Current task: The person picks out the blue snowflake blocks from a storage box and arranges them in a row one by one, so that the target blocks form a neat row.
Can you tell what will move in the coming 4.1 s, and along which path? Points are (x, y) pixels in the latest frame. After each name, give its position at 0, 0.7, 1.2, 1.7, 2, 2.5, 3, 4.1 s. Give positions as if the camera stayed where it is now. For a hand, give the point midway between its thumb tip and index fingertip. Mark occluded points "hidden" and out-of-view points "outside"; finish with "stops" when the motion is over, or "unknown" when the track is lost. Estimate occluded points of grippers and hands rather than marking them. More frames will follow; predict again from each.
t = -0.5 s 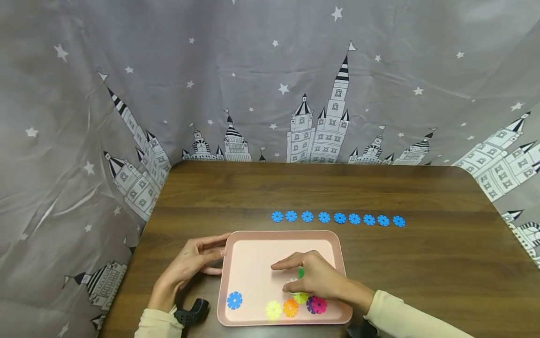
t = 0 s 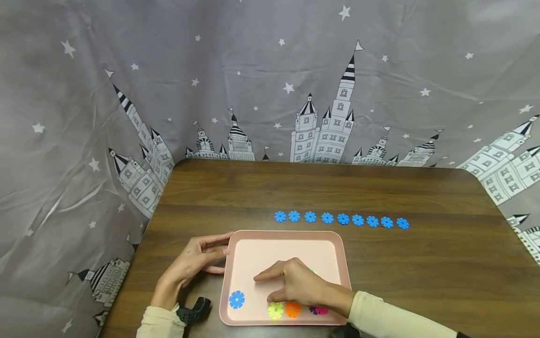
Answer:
blue snowflake block: (237, 300) (237, 300) (236, 300) (236, 299) (245, 294) (282, 265) (326, 232) (406, 217)
right hand: (251, 289) (232, 296) (223, 300) (224, 300) (232, 293) (269, 264) (314, 231) (394, 215)

